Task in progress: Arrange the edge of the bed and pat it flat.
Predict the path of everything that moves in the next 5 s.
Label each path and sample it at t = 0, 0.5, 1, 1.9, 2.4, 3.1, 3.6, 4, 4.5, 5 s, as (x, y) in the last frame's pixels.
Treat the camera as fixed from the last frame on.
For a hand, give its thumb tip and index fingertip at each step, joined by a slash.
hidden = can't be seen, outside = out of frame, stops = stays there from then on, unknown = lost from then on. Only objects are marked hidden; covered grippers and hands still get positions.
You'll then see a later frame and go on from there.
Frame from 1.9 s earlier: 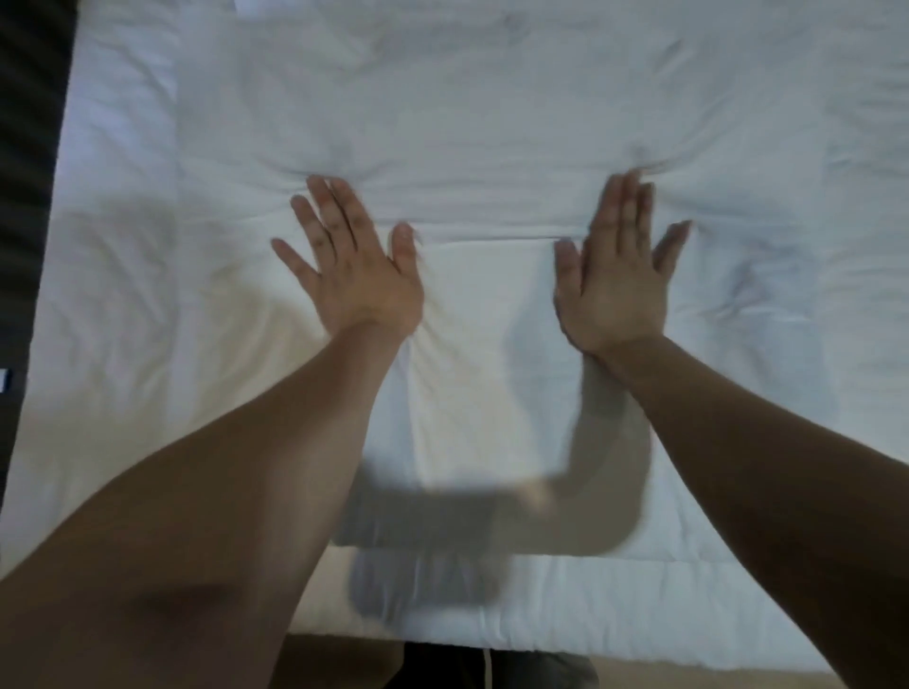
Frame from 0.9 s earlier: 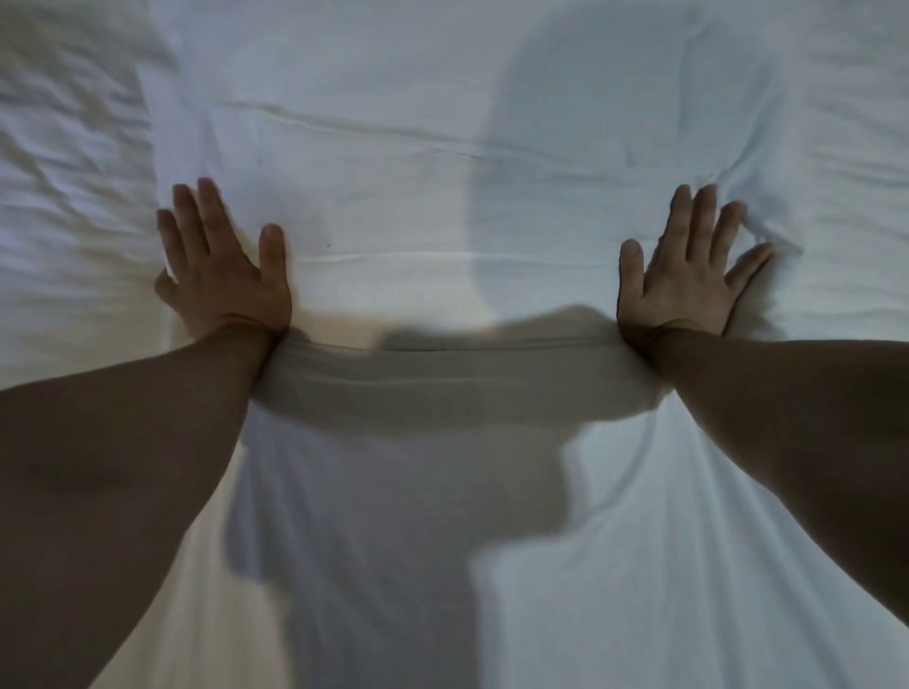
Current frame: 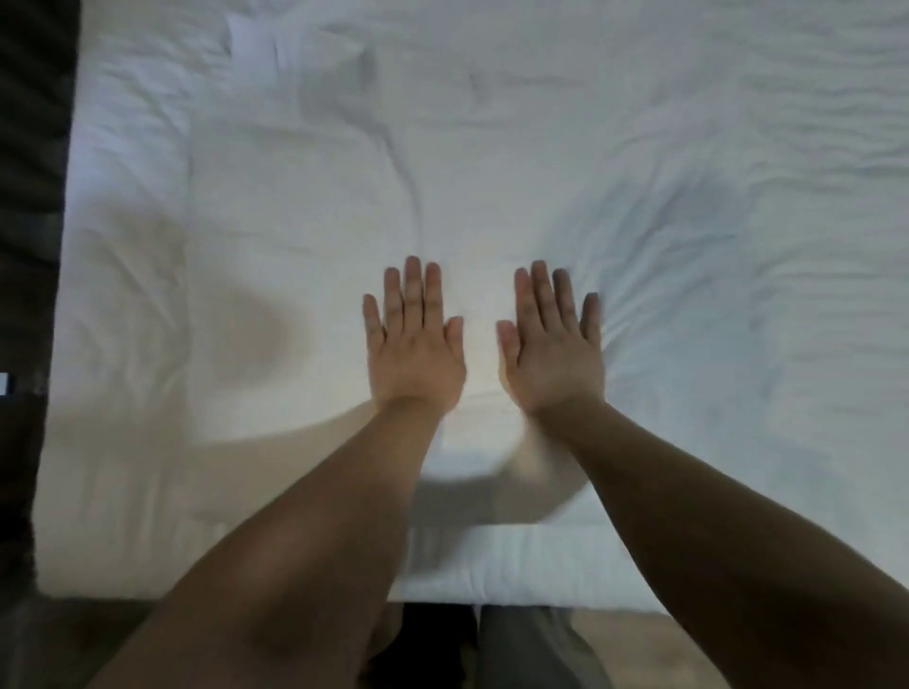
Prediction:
left hand: (449, 316)/(422, 269) (463, 450)/(441, 394) (438, 406)/(414, 353) (330, 156)/(285, 140) (336, 154)/(288, 136) (396, 458)/(358, 411) outside/(110, 642) unknown
right hand: (509, 321)/(528, 275) (523, 448)/(542, 396) (485, 422)/(499, 366) (610, 143)/(668, 129) (605, 140)/(663, 126) (509, 459)/(544, 408) (300, 628)/(362, 482) unknown

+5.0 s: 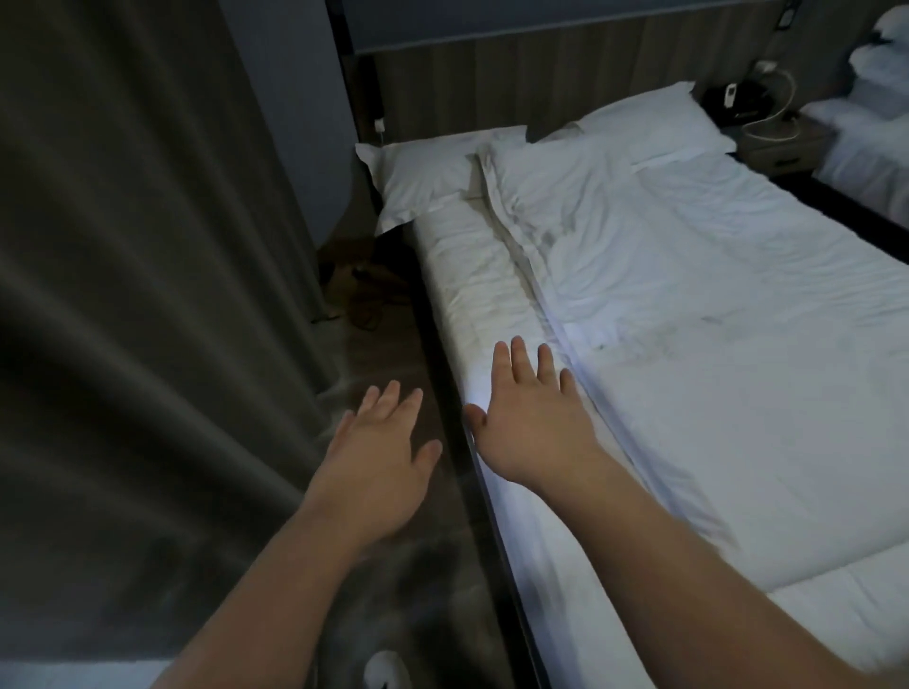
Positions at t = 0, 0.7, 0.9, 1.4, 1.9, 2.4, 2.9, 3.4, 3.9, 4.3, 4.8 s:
white folded duvet: (703, 327) (703, 327) (703, 327) (703, 327) (703, 327) (703, 327) (703, 327) (566, 164) (581, 192) (628, 248) (676, 344)
left hand: (438, 431)/(415, 372) (446, 231)/(456, 208) (440, 190)/(449, 174) (445, 136)/(455, 128) (470, 123)/(480, 119) (491, 136)/(493, 131) (503, 151)/(493, 152) (516, 126)/(513, 126) (559, 112)/(545, 137) (618, 138)/(628, 135) (648, 273)/(681, 267)
right hand: (471, 394)/(506, 329) (476, 247)/(519, 223) (478, 197)/(516, 178) (474, 140)/(506, 125) (491, 126)/(520, 112) (501, 136)/(526, 124) (493, 146)/(516, 138) (491, 132)/(529, 126) (515, 140)/(528, 133) (558, 186)/(570, 182) (597, 314)/(603, 333)

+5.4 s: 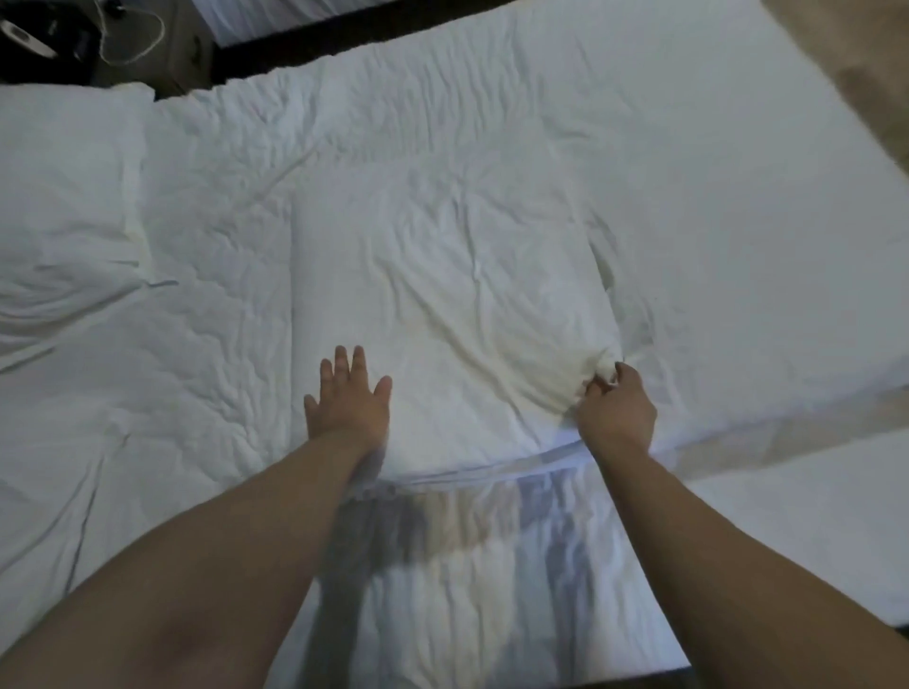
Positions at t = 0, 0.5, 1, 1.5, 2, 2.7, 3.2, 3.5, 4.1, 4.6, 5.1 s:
white folded duvet: (589, 277) (561, 357) stops
left hand: (381, 376)/(355, 348) (374, 412)/(344, 380) (382, 419)/(354, 389) (352, 432)/(309, 418) (364, 278)/(340, 253) (370, 288)/(342, 263) (371, 287)/(343, 261) (370, 288)/(343, 263) (375, 295)/(350, 275) (376, 295)/(352, 276) (424, 211)/(402, 187)
right hand: (602, 382)/(624, 365) (421, 389)/(427, 349) (427, 397)/(431, 360) (494, 350)/(531, 317) (434, 261)/(446, 223) (480, 238)/(508, 207) (482, 238)/(509, 208) (483, 238)/(510, 208) (487, 248)/(512, 214) (485, 248)/(513, 220) (488, 252)/(505, 220)

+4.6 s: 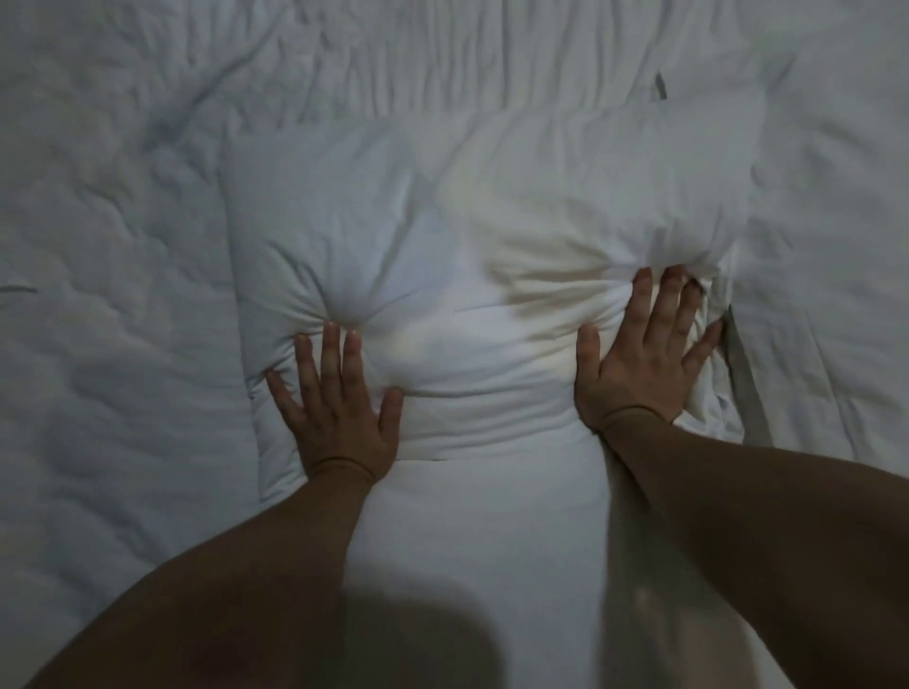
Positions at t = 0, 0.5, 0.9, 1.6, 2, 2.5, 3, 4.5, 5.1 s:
left hand: (387, 384)/(344, 336) (512, 302)/(468, 227) (692, 155)/(627, 111) (766, 220)/(719, 148) (437, 396)/(381, 340) (329, 216)/(288, 180) (344, 215)/(296, 176) (401, 661)/(354, 607) (392, 582)/(317, 512)
right hand: (593, 325)/(655, 278) (632, 409)/(676, 332) (644, 571)/(668, 482) (654, 612)/(667, 525) (595, 545)/(619, 455) (560, 185)/(604, 118) (573, 167)/(633, 110) (569, 669)/(585, 587) (580, 611)/(627, 495)

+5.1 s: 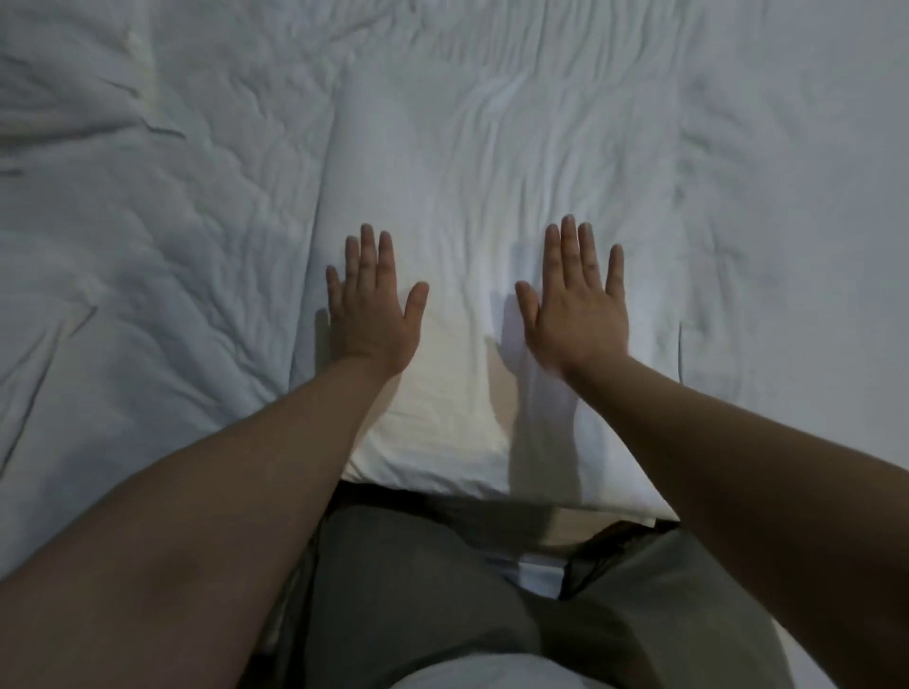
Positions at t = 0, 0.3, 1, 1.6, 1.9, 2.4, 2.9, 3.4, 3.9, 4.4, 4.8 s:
left hand: (417, 285)/(380, 241) (460, 221)/(430, 175) (438, 250)/(408, 212) (466, 150)/(440, 118) (438, 137)/(402, 113) (447, 157)/(410, 134) (404, 304)/(368, 268) (413, 379)/(392, 332) (416, 414)/(385, 365) (449, 325)/(423, 285) (401, 292)/(366, 261)
right hand: (527, 278)/(562, 226) (534, 225)/(567, 179) (587, 257)/(616, 220) (555, 148)/(585, 115) (584, 147)/(622, 119) (574, 150)/(609, 128) (593, 295)/(618, 259) (573, 375)/(596, 332) (558, 428)/(568, 380) (516, 343)/(533, 295) (564, 290)/(587, 252)

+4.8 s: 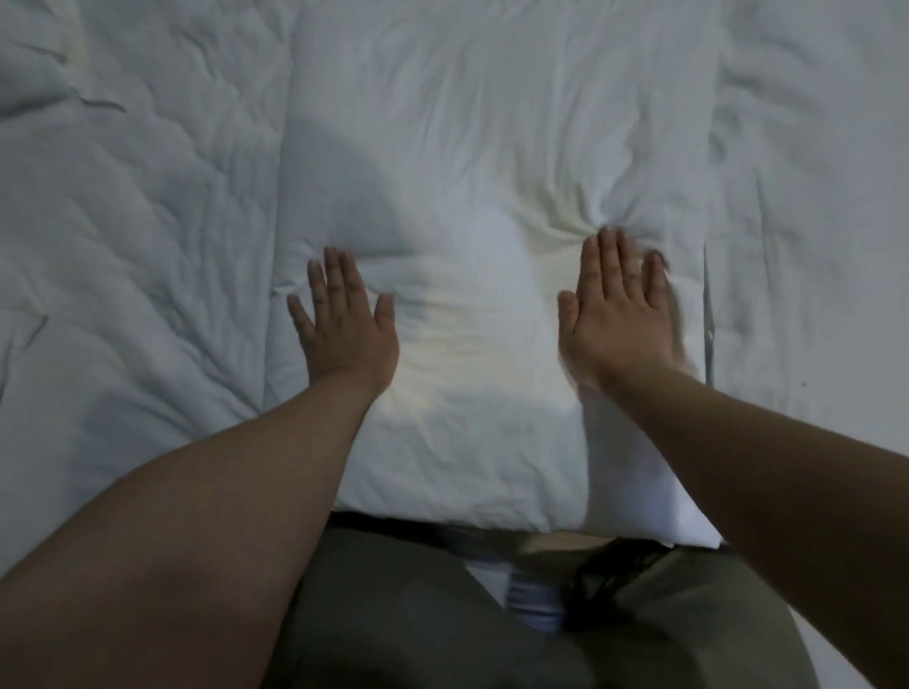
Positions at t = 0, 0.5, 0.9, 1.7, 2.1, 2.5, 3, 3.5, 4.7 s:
white folded duvet: (596, 256) (596, 256) (596, 256) (596, 256) (596, 256) (596, 256) (596, 256) (596, 256) (839, 303)
left hand: (379, 294)/(336, 258) (386, 208)/(346, 172) (380, 120)/(337, 90) (390, 139)/(349, 97) (391, 134)/(348, 93) (394, 141)/(351, 107) (539, 348)/(511, 292) (830, 267)/(773, 202) (850, 171)/(729, 198)
right hand: (571, 288)/(599, 238) (589, 190)/(628, 143) (583, 90)/(624, 45) (578, 108)/(616, 64) (579, 110)/(615, 65) (581, 106)/(617, 72) (572, 389)/(604, 338) outside unknown

